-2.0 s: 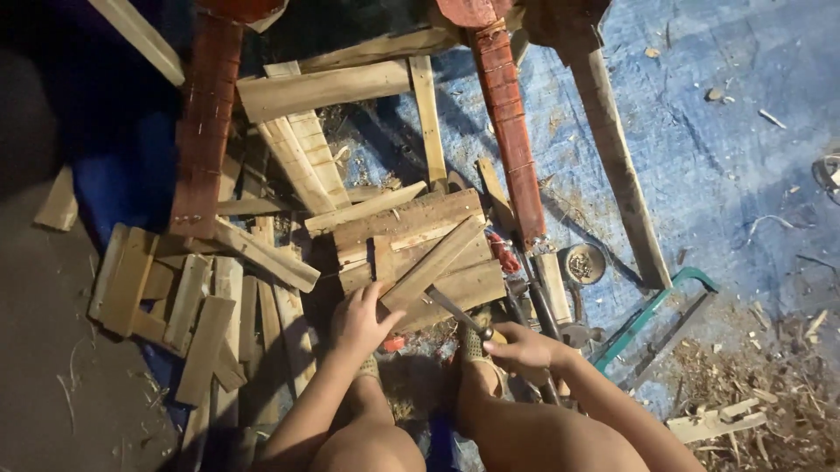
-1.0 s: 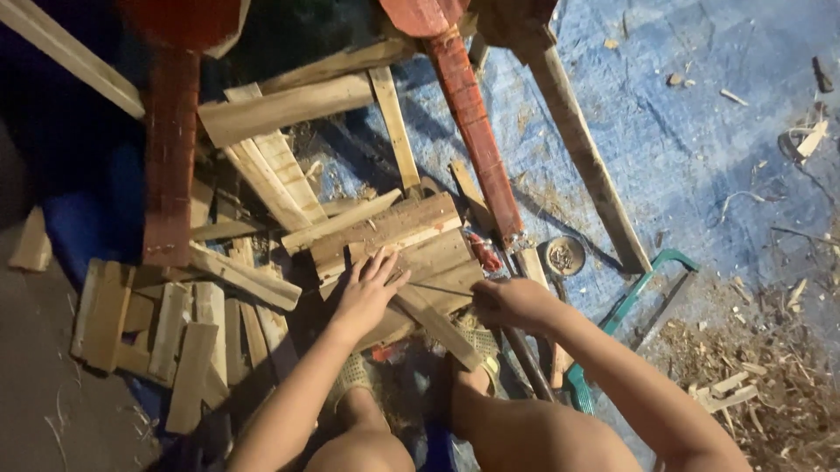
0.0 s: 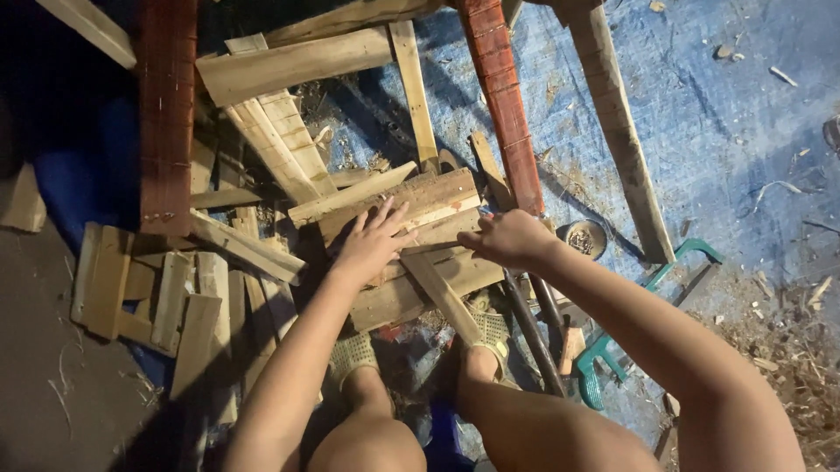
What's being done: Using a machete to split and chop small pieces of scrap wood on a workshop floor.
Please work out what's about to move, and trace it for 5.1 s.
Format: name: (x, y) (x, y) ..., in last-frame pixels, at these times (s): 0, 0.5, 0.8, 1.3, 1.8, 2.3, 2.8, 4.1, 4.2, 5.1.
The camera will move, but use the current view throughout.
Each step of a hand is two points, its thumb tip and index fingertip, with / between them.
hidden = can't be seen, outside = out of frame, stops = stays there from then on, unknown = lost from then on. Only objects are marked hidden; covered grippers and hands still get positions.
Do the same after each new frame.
machete with wooden handle: (453, 245) (450, 242) (451, 244) (457, 248) (463, 259) (463, 271) (464, 276) stops
flat wooden slat: (436, 288) (437, 287) (436, 287) (441, 286) (448, 277) (451, 263) (455, 232) (449, 220) (448, 219) (423, 221)
left hand: (394, 258)/(415, 235) (396, 259)/(415, 236) (397, 261)/(414, 236) (399, 261)/(414, 234) (403, 263)/(410, 235) (407, 269)/(402, 241) (417, 273)/(399, 252) (417, 231)/(437, 213) (438, 219)/(468, 210) (430, 214)/(442, 200)
right hand: (475, 257)/(468, 238) (464, 247)/(470, 235) (471, 249)/(473, 238) (472, 257)/(472, 247) (476, 271)/(473, 259) (476, 286)/(471, 271) (478, 295)/(476, 279) (483, 298)/(481, 288) stops

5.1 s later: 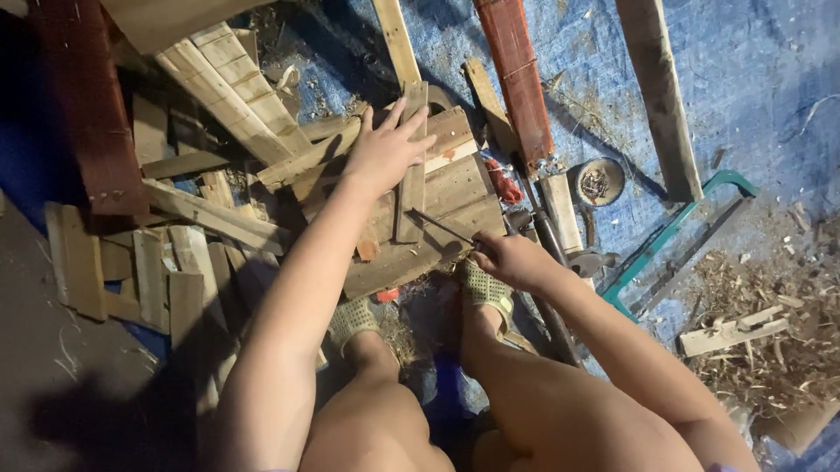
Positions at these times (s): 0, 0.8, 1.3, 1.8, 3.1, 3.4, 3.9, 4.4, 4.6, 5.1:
machete with wooden handle: (462, 237) (463, 240) (465, 239) (466, 240) (469, 241) (468, 241) (468, 239) (466, 241) (466, 243) (522, 219)
flat wooden slat: (412, 168) (410, 171) (402, 167) (397, 168) (387, 173) (386, 175) (382, 185) (379, 190) stops
left hand: (420, 160)/(433, 141) (419, 161)/(429, 140) (407, 160)/(411, 131) (405, 160)/(404, 130) (391, 161)/(384, 134) (388, 165)/(378, 136) (381, 177)/(363, 150) (377, 181)/(357, 156) stops
right hand: (479, 256)/(478, 242) (481, 260)/(480, 248) (482, 259)/(481, 248) (483, 260)/(484, 248) (482, 264)/(487, 252) (484, 265)/(487, 253) (481, 266)/(487, 253) (480, 269)/(486, 255) (480, 272)/(484, 257) (518, 251)/(518, 236)

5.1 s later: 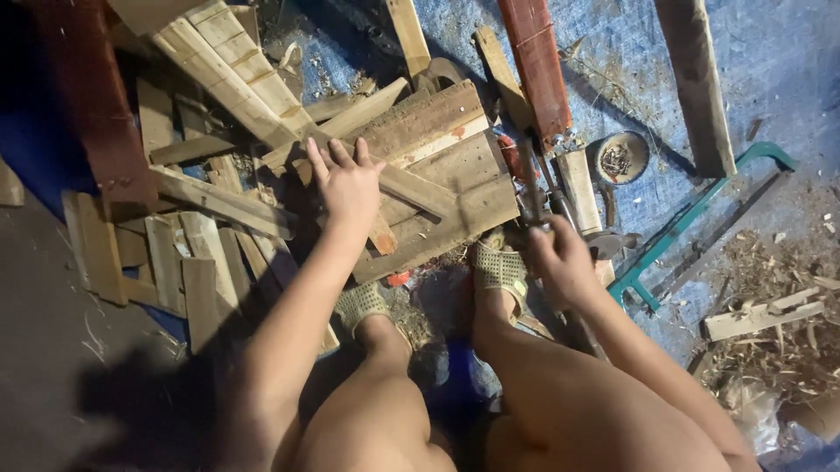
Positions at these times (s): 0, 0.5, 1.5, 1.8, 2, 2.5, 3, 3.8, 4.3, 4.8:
machete with wooden handle: (534, 203) (516, 232) (492, 213) (485, 206) (483, 200) (489, 201) (497, 206) (475, 187) stops
flat wooden slat: (386, 177) (396, 192) (394, 215) stops
short orange-brown wood piece: (381, 235) (386, 242) (393, 277) stops
left hand: (382, 163)/(360, 141) (375, 191)/(344, 180) (412, 221)/(406, 179) stops
right hand: (529, 237)/(530, 221) (523, 264)/(527, 244) (503, 238)/(523, 216) (516, 239)/(525, 222) (511, 214)/(523, 206) (516, 220)/(528, 208) (519, 231)/(513, 212) (494, 195)/(496, 186) stops

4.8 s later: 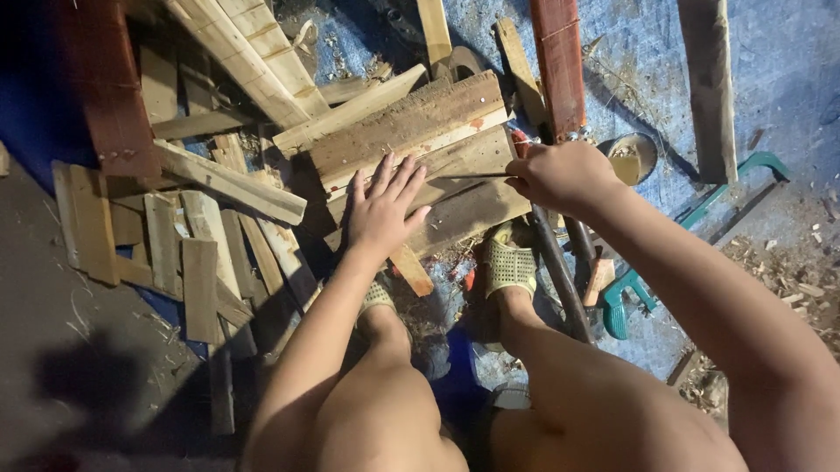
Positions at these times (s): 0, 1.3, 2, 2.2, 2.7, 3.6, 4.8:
machete with wooden handle: (493, 176) (504, 184) (500, 189) (499, 189) (498, 196) (493, 210) (480, 182)
left hand: (428, 208)/(425, 169) (429, 207)/(425, 166) (430, 205)/(425, 166) (429, 205)/(425, 166) (431, 205)/(426, 166) (431, 206)/(424, 165) (428, 184)/(410, 144)
right hand: (515, 183)/(522, 178) (521, 197)/(528, 197) (514, 203)/(514, 200) (512, 204)/(515, 201) (510, 211)/(517, 215) (500, 228)/(505, 236) (482, 200)/(485, 208)

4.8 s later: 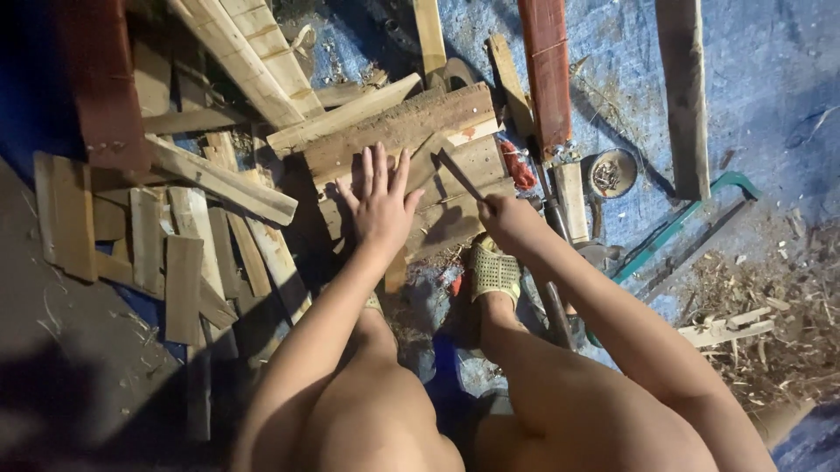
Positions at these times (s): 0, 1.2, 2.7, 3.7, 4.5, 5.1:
machete with wooden handle: (472, 190) (460, 181) (447, 173) (447, 180) (448, 182) (473, 170)
flat wooden slat: (398, 194) (400, 183) (406, 189) (406, 199) (423, 202) (420, 176)
left hand: (422, 191)/(406, 152) (422, 180)/(390, 149) (417, 197)/(408, 170) (402, 177)/(396, 140) (406, 197)/(405, 125) (419, 191)/(384, 130)
right hand: (474, 208)/(477, 216) (460, 201)/(463, 216) (453, 195)/(463, 208) (456, 201)/(463, 210) (459, 199)/(470, 212) (475, 196)/(477, 215)

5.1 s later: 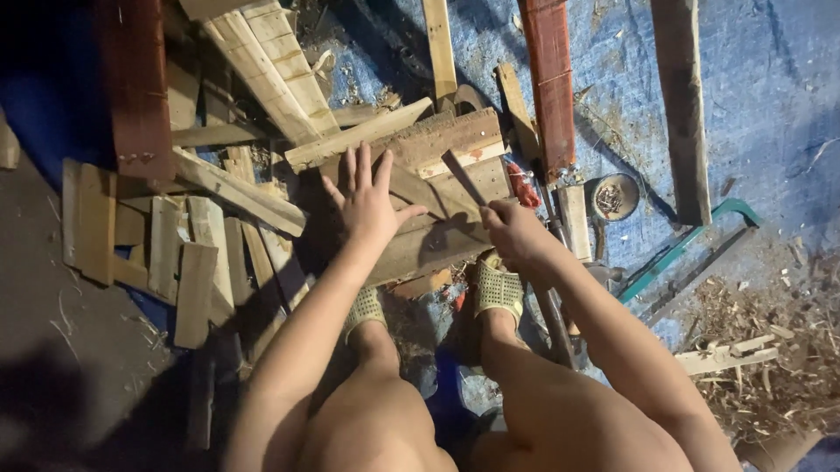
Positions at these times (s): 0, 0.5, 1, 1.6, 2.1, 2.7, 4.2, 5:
machete with wooden handle: (474, 191) (446, 205) (444, 199) (443, 203) stops
flat wooden slat: (424, 197) (434, 195) (435, 195) (446, 194) (450, 189) (451, 189) (450, 175) (444, 160)
left hand: (423, 211)/(391, 152) (423, 211)/(389, 158) (423, 212)/(388, 158) (424, 210)/(386, 162) (422, 207)/(384, 160) (397, 202)/(390, 175) (397, 206)/(379, 182) (400, 206)/(375, 184)
right hand: (476, 216)/(478, 234) (456, 223)/(464, 229) (456, 217)/(467, 222) (455, 222)/(464, 229) (450, 225)/(458, 234) (453, 225)/(464, 233) (456, 223)/(469, 234) (452, 217)/(466, 229)

